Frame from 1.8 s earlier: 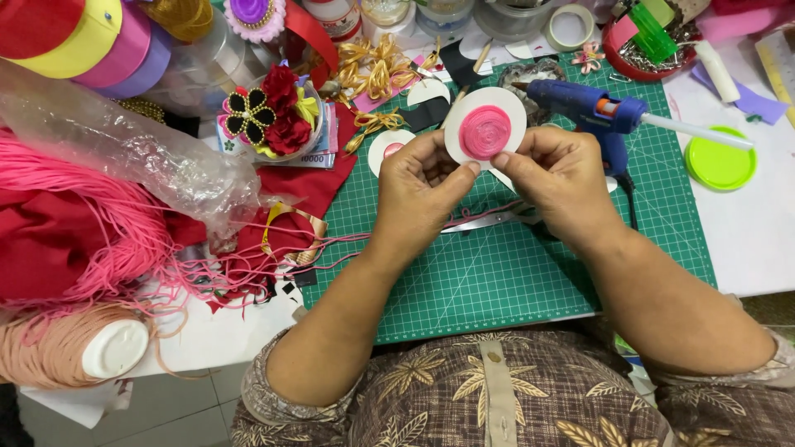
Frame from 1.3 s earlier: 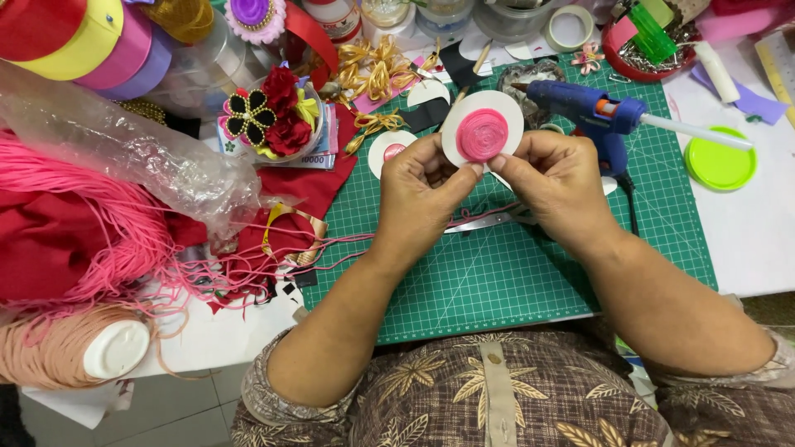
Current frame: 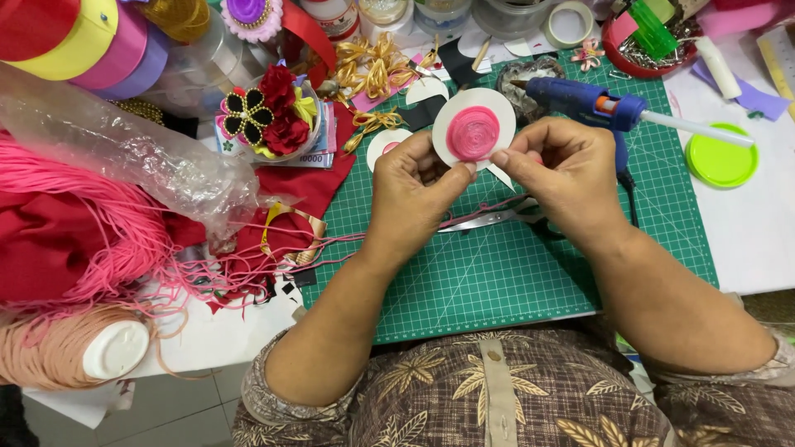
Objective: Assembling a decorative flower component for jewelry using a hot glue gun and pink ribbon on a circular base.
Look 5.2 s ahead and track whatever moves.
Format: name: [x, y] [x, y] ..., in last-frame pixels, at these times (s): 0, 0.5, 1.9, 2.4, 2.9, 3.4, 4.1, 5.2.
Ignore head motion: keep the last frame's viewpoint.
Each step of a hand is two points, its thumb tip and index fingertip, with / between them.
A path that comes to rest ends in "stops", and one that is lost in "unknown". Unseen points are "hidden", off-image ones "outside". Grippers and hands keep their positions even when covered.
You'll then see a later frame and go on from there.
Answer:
white disc with pink coiled center: [473, 130] [474, 134] [476, 136] [478, 136] [489, 132] [484, 128] [467, 116] [481, 129]
pink cord strand: [486, 160] [489, 162] [494, 160] [498, 156] [511, 149] [500, 154] [486, 152] [475, 163]
left hand: [477, 167]/[470, 141] [477, 170]/[475, 146] [474, 171]/[472, 152] [481, 171]/[479, 151] [483, 173]/[481, 140] [510, 170]/[490, 130] [464, 153]/[452, 117] [455, 157]/[458, 116]
right hand: [494, 153]/[507, 156] [496, 150]/[513, 151] [501, 153]/[516, 154] [502, 144]/[522, 145] [511, 136]/[514, 155] [507, 137]/[507, 165] [498, 153]/[507, 147] [514, 163]/[478, 158]

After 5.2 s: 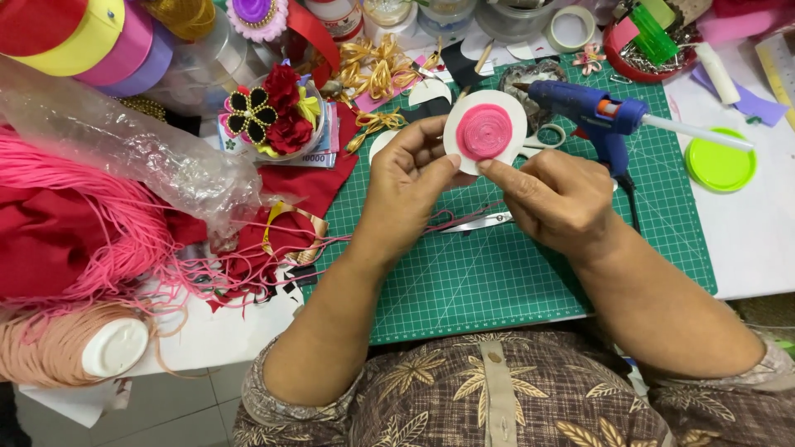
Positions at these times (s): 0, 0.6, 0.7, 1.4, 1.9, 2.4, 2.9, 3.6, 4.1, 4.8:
left hand: [458, 158]/[462, 118] [473, 164]/[473, 121] [469, 164]/[468, 115] [454, 152]/[473, 121] [468, 178]/[466, 115] [463, 170]/[461, 108] [455, 153]/[461, 112] [453, 152]/[467, 129] [457, 153]/[468, 124] [458, 160]/[460, 115]
right hand: [517, 165]/[481, 159] [516, 172]/[483, 165] [521, 171]/[486, 169] [522, 170]/[483, 165] [521, 174]/[483, 175] [505, 174]/[484, 164] [493, 182]/[474, 177] [490, 176]/[495, 170] [500, 163]/[510, 156] [498, 176]/[479, 167]

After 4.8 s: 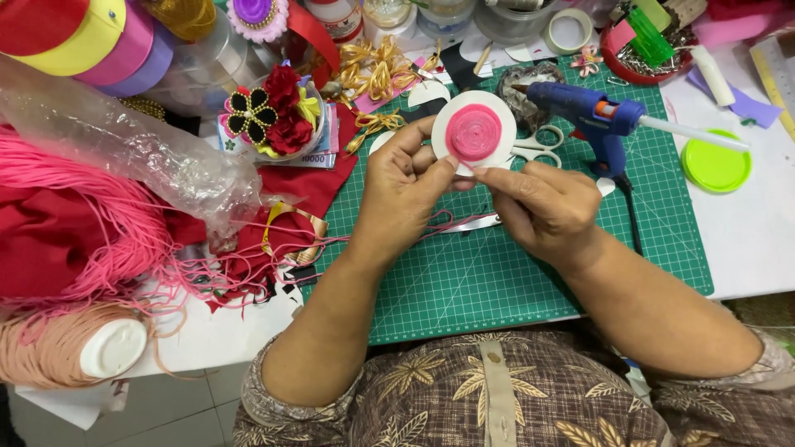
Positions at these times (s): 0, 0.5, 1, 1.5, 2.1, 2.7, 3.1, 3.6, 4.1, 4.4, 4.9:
white disc with pink coiled center: [473, 133] [475, 135] [474, 134] [488, 145] [477, 133] [477, 131] [450, 112] [461, 117] stops
blue hot glue gun: [588, 110] [588, 110] [588, 110] [588, 110] [588, 110] [585, 112] [649, 188] [569, 210] [552, 212] stops
pink cord strand: [472, 169] [475, 169] [473, 168] [481, 189] [480, 197] [479, 188] [469, 185] stops
left hand: [458, 160]/[459, 116] [465, 165]/[460, 118] [471, 164]/[464, 125] [476, 175]/[481, 134] [472, 164]/[466, 129] [473, 167]/[460, 138] [455, 150]/[435, 119] [461, 153]/[437, 117] stops
right hand: [497, 176]/[478, 168] [504, 174]/[480, 164] [506, 171]/[480, 164] [489, 161]/[482, 159] [570, 169]/[584, 170] [573, 150]/[582, 148] [621, 214]/[634, 169] [555, 231]/[568, 213] [540, 230]/[555, 217] [547, 219]/[560, 218] [547, 222]/[564, 220]

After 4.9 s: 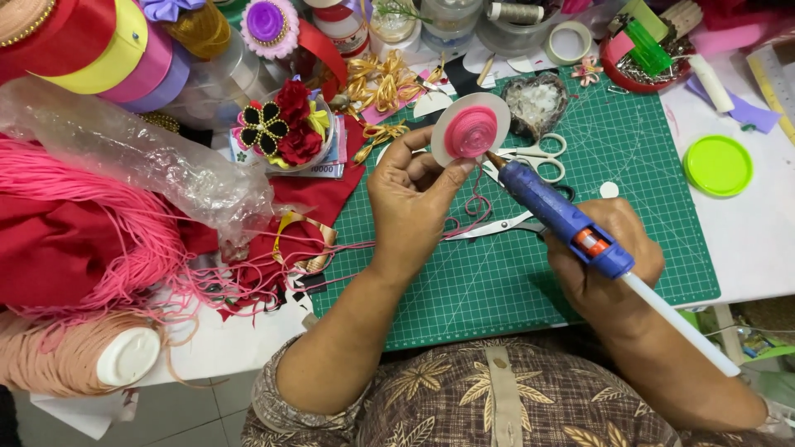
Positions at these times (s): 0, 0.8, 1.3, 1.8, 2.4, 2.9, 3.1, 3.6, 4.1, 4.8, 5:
white disc with pink coiled center: [471, 132] [471, 131] [475, 135] [475, 134] [459, 127] [450, 120] [443, 120] [467, 133] [480, 141] stops
blue hot glue gun: [563, 217] [569, 213] [583, 202] [589, 192] [592, 96] stops
pink cord strand: [476, 199] [477, 198] [480, 198] [480, 199] [474, 194] [470, 193] [459, 175] [491, 160] stops
left hand: [472, 164]/[447, 132] [473, 165]/[449, 133] [474, 167]/[454, 138] [474, 169]/[454, 137] [459, 158]/[439, 130] [454, 153]/[431, 123] [448, 147]/[425, 122] [466, 160]/[440, 126] [478, 168]/[450, 117] [487, 171]/[451, 116] [481, 172]/[443, 117]
right hand: [553, 227]/[569, 226] [559, 226]/[577, 226] [574, 211]/[592, 215] [579, 202]/[601, 209] [584, 119]/[591, 120] [493, 211]/[515, 159] [451, 190]/[466, 157] [503, 163]/[512, 150] [505, 156]/[506, 152] [507, 150]/[509, 161] [502, 154]/[506, 166]

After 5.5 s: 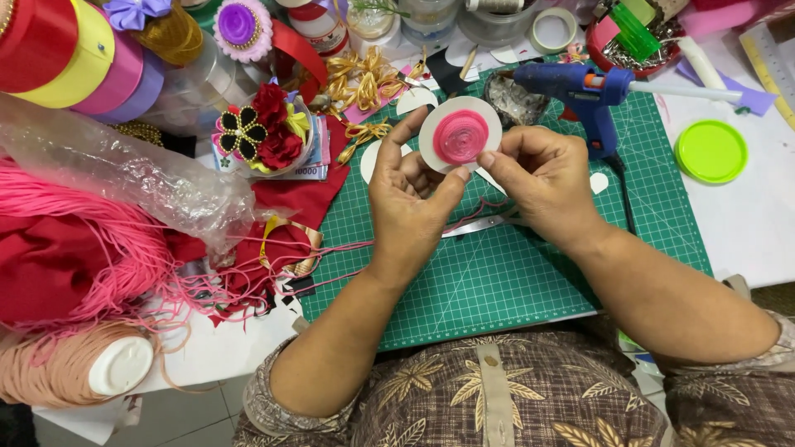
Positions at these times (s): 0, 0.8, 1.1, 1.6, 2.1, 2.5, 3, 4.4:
pink cord strand: [475, 163] [474, 162] [476, 161] [484, 156] [492, 153] [488, 157] [481, 167] [486, 173]
left hand: [469, 170]/[425, 108] [451, 176]/[410, 112] [454, 178]/[416, 111] [464, 180]/[426, 109] [475, 178]/[431, 105] [476, 177]/[428, 107] [468, 180]/[426, 113] [461, 175]/[410, 95]
right hand: [483, 154]/[487, 166] [484, 156]/[490, 159] [486, 150]/[495, 154] [484, 143]/[497, 146] [493, 143]/[511, 150] [492, 147]/[508, 155] [482, 158]/[501, 157] [486, 160]/[512, 145]

